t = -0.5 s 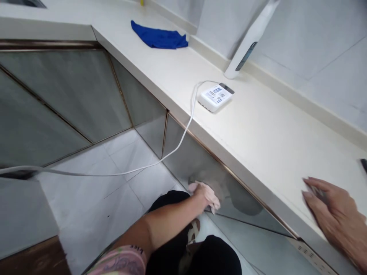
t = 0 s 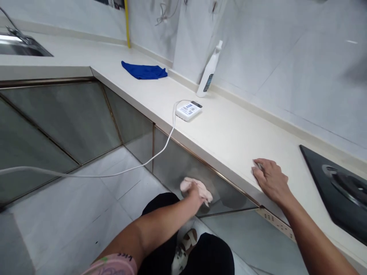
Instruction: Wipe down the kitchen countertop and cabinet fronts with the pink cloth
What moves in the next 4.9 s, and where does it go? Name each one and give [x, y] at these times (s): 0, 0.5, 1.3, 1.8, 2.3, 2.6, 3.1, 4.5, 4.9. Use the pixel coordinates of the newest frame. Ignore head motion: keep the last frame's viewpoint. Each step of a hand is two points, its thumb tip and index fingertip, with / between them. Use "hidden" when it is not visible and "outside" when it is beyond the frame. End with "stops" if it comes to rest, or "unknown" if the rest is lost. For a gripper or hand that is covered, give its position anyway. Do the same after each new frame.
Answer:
pink cloth: [197, 189] [228, 209] [220, 226] [237, 231] [290, 198] [279, 191] [270, 173] [239, 164] [284, 188]
left hand: [204, 178]/[206, 179] [235, 210]/[230, 204] [235, 211]/[217, 206] [263, 213]/[239, 208] [231, 147]/[230, 141] [224, 155]/[228, 147] [220, 155]/[226, 145] [218, 132]/[217, 131] [214, 134]/[213, 129]
right hand: [254, 167]/[252, 163] [263, 167]/[258, 161] [232, 240]/[230, 203] [251, 235]/[247, 217] [320, 194]/[328, 186] [283, 199]/[288, 185] [266, 169]/[270, 158] [240, 161]/[237, 154] [285, 185]/[284, 177]

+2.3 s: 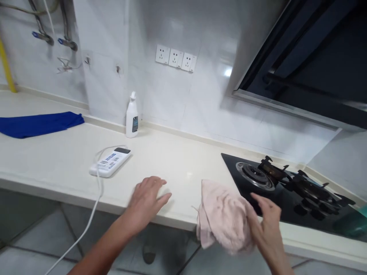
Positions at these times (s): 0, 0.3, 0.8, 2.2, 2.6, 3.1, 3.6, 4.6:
pink cloth: [225, 218] [221, 210] [210, 195] [181, 204] [224, 202] [172, 170] [155, 199] [218, 183]
left hand: [167, 191]/[166, 184] [165, 201]/[167, 189] [160, 205]/[164, 190] [150, 181]/[152, 178] [147, 185]/[146, 178] [141, 181]/[142, 173] [146, 186]/[149, 174] [140, 177]/[138, 175]
right hand: [237, 203]/[240, 192] [225, 217]/[224, 200] [206, 192]/[207, 179] [181, 200]/[178, 192] [223, 200]/[222, 191] [168, 168]/[169, 161] [152, 200]/[147, 189] [219, 182]/[218, 177]

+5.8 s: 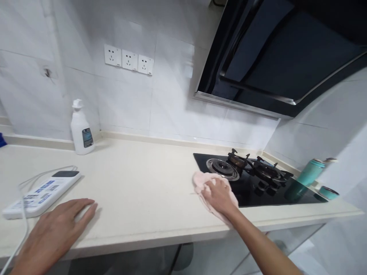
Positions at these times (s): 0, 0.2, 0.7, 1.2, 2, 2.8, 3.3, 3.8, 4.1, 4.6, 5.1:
pink cloth: [212, 192] [202, 184] [125, 229] [170, 229] [167, 233] [80, 242] [193, 222] [216, 216] [261, 205] [234, 189] [182, 218]
left hand: [92, 207]/[92, 205] [93, 207]/[93, 204] [92, 204]/[94, 202] [95, 207]/[96, 206] [83, 209]/[97, 206] [75, 238]/[86, 219] [213, 265]/[215, 218] [162, 222]/[162, 207] [151, 223]/[150, 208] [158, 226]/[154, 208] [154, 227]/[154, 208]
right hand: [205, 190]/[205, 184] [194, 182]/[196, 178] [105, 251]/[111, 227] [172, 246]/[170, 232] [164, 247]/[158, 230] [68, 270]/[66, 237] [198, 238]/[196, 218] [230, 221]/[229, 211] [269, 205]/[269, 198] [222, 184]/[227, 180] [180, 231]/[180, 219]

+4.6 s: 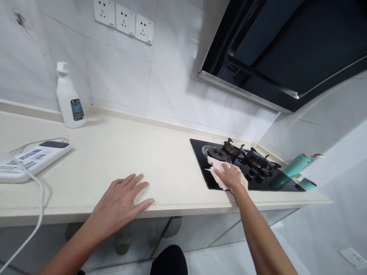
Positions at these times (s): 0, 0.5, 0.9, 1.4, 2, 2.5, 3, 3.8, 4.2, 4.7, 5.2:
pink cloth: [225, 173] [174, 195] [248, 211] [233, 184] [188, 206] [281, 222] [277, 206] [169, 199] [165, 210] [252, 231] [213, 246]
left hand: [150, 200]/[147, 184] [146, 201]/[147, 185] [147, 199]/[147, 184] [145, 197]/[146, 184] [141, 197]/[146, 184] [138, 198]/[146, 189] [143, 196]/[145, 183] [137, 188]/[144, 179] [133, 186]/[142, 183] [142, 190]/[147, 186] [147, 192]/[149, 188]
right hand: [214, 168]/[220, 166] [171, 206]/[172, 196] [252, 201]/[252, 201] [223, 175]/[224, 172] [182, 214]/[184, 202] [282, 210]/[283, 211] [276, 189]/[282, 191] [148, 203]/[153, 196] [157, 228]/[151, 231] [256, 220]/[265, 217] unknown

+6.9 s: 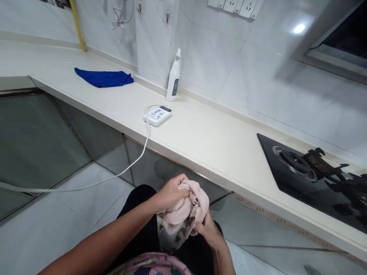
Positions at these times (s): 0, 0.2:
right hand: [191, 222]/[195, 200] [205, 209]/[205, 203]

